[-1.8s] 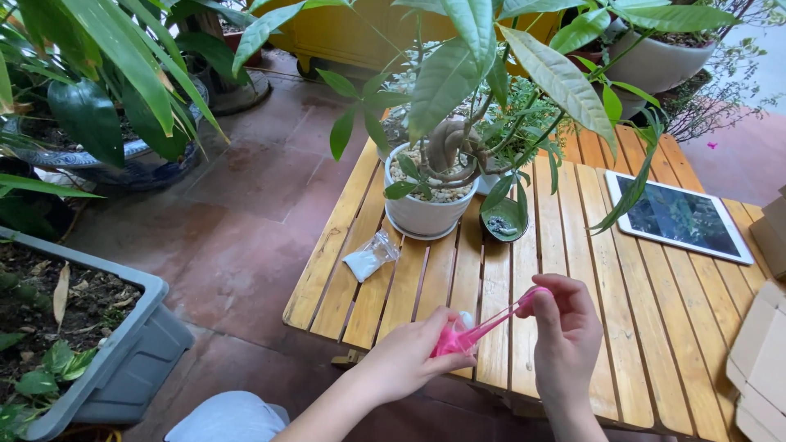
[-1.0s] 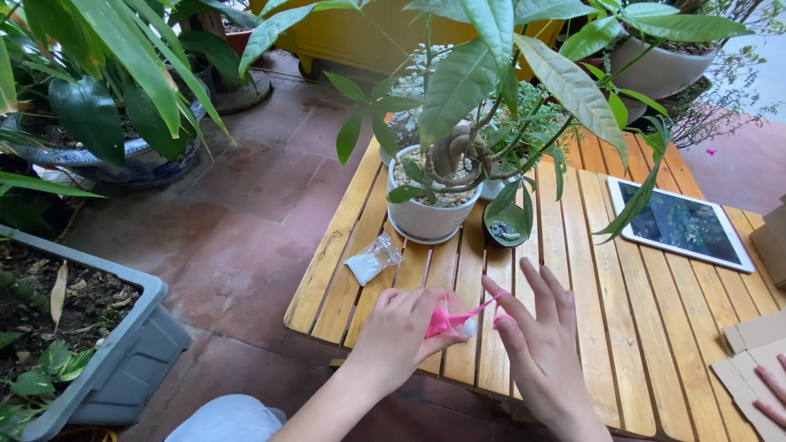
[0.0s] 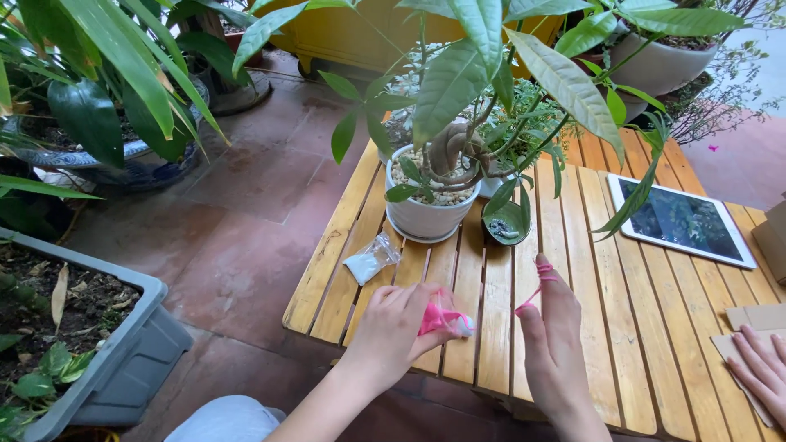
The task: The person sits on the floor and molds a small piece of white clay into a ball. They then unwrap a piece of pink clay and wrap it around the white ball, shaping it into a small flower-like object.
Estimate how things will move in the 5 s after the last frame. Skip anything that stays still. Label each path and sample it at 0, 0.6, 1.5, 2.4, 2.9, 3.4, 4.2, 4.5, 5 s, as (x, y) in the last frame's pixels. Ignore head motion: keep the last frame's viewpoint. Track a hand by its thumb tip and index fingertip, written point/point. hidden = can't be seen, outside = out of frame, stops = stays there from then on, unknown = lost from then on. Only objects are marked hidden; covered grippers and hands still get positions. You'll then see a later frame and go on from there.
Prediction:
small plastic bag of bright pink clay: (437, 317) (438, 321) (439, 312) (429, 317) (437, 323) (435, 321) (444, 328) (443, 328) (380, 269)
small stretchy piece of pink clay: (543, 275) (504, 297) (491, 292) (486, 305) (486, 308) (485, 309) (482, 315) (491, 294) (477, 303)
left hand: (461, 339)/(441, 296) (461, 340)/(444, 301) (451, 325)/(444, 291) (450, 304)/(450, 313) (454, 310)/(451, 303) (456, 311)/(455, 314) (459, 322)/(458, 322) (448, 317)/(441, 322) (366, 239)/(375, 245)
right hand: (529, 305)/(537, 261) (478, 338)/(485, 291) (472, 334)/(476, 282) (470, 323)/(467, 307) (467, 320)/(467, 319) (463, 322)/(467, 320) (470, 326)/(475, 323) (477, 319)/(480, 295) (457, 328)/(472, 312)

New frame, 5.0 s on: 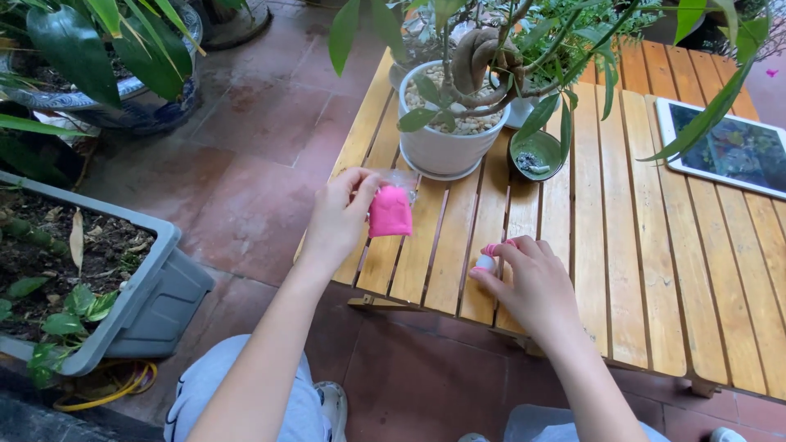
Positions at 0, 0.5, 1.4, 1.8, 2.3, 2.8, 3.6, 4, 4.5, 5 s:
small plastic bag of bright pink clay: (391, 209) (400, 230) stops
small white clay lump, marbled with pink: (485, 262) (503, 251) (489, 253) (458, 232) (474, 256) (473, 238) (476, 249) (480, 253) (489, 252) (491, 257)
small stretchy piece of pink clay: (497, 247) (507, 239) (488, 252) (457, 232) (472, 255) (471, 236) (475, 249) (475, 253) (480, 252) (483, 253)
left hand: (376, 178)/(386, 185) (402, 206)/(399, 200) (489, 267)/(489, 257) (456, 239)/(456, 238) (471, 257)/(481, 254) (467, 243)/(474, 253) (469, 246)/(476, 244) (468, 250)/(473, 238) (484, 264)/(482, 224) (477, 260)/(476, 245)
right hand: (475, 272)/(491, 257) (489, 252)/(490, 235) (491, 245)/(483, 240) (520, 262)/(486, 273) (503, 258)/(455, 241) (520, 247)/(502, 272) (501, 250)/(496, 230) (484, 255)/(473, 252) (487, 259)/(485, 238) (486, 257)/(480, 255)

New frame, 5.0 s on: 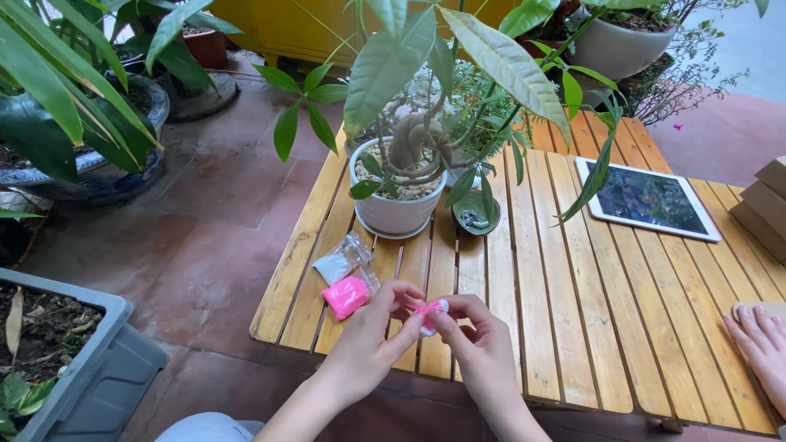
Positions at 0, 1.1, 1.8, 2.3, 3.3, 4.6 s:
small white clay lump, marbled with pink: (432, 314) (430, 306) (433, 299) (426, 298) (417, 308) (413, 315)
left hand: (423, 317)/(423, 302) (410, 311)/(416, 290) (408, 308)/(403, 284) (404, 296)/(388, 279) (423, 316)/(420, 293) (414, 331)/(412, 274)
right hand: (433, 313)/(428, 311) (431, 313)/(419, 300) (460, 296)/(459, 300) (440, 315)/(431, 293) (423, 337)/(415, 306) (423, 324)/(429, 318)

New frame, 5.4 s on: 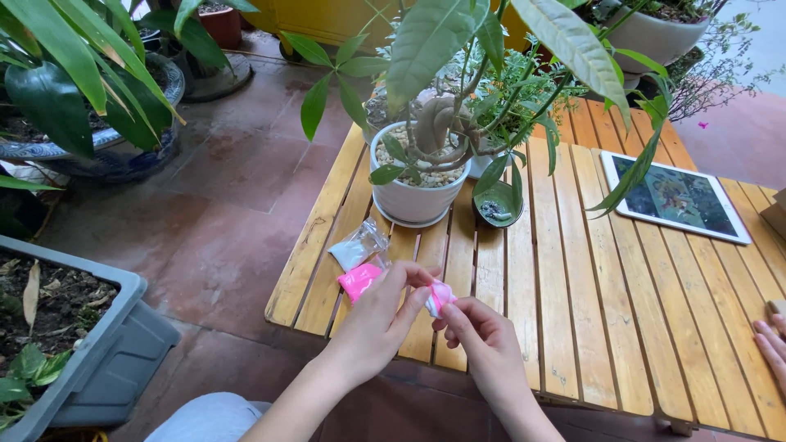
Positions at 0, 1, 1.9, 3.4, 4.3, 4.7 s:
left hand: (427, 289)/(431, 286) (425, 281)/(440, 301) (430, 289)/(440, 297) (446, 314)/(442, 324) (431, 291)/(436, 296) (445, 306)/(448, 314)
right hand: (447, 308)/(434, 316) (456, 304)/(449, 299) (456, 307)/(450, 286) (446, 309)/(441, 300) (474, 301)/(471, 280) (450, 307)/(440, 296)

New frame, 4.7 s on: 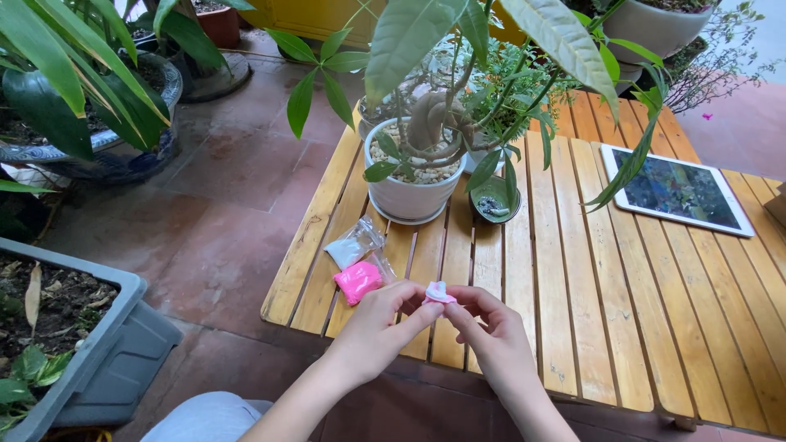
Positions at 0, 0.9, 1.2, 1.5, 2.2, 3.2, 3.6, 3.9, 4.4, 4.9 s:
small white clay lump, marbled with pink: (438, 295) (445, 297) (434, 312) (442, 298) (435, 302) (440, 294) (445, 297) (450, 283) (455, 297) (463, 289)
left hand: (441, 303)/(445, 310) (418, 285)/(419, 306) (422, 289)/(423, 318) (423, 286)/(412, 303) (431, 304)/(436, 310) (432, 290)/(446, 295) (443, 302)/(443, 302) (415, 278)/(422, 286) (446, 322)/(455, 280) (434, 311)/(435, 274)
right hand: (447, 304)/(437, 293) (474, 300)/(463, 270) (446, 308)/(433, 306) (461, 300)/(450, 294) (439, 311)/(436, 304) (440, 310)/(438, 283) (450, 299)/(444, 298) (475, 282)/(472, 278) (454, 304)/(453, 296) (463, 294)/(468, 289)

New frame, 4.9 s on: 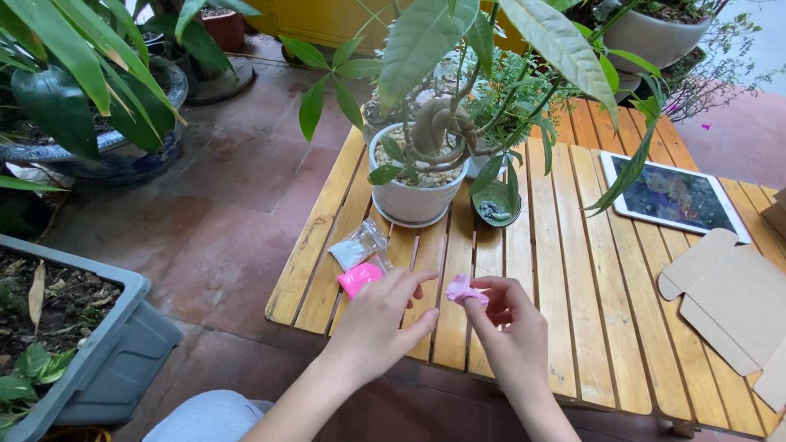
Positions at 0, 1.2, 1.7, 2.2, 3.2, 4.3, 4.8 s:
small plastic bag of bright pink clay: (361, 279) (361, 279) (380, 281) (385, 291) (367, 274) (353, 277) (375, 308)
small white clay lump, marbled with pink: (464, 291) (453, 300) (436, 301) (420, 313) (409, 296) (352, 404) (467, 326)
left hand: (435, 312)/(436, 276) (448, 340)/(441, 298) (390, 293)/(373, 257) (401, 301)/(381, 252) (382, 284)/(369, 240) (404, 253)/(380, 222) (426, 320)/(408, 260)
right hand: (464, 296)/(469, 292) (452, 299)/(445, 281) (431, 293)/(437, 286) (418, 295)/(409, 288) (416, 280)/(398, 275) (355, 390)/(357, 379) (451, 297)/(427, 294)

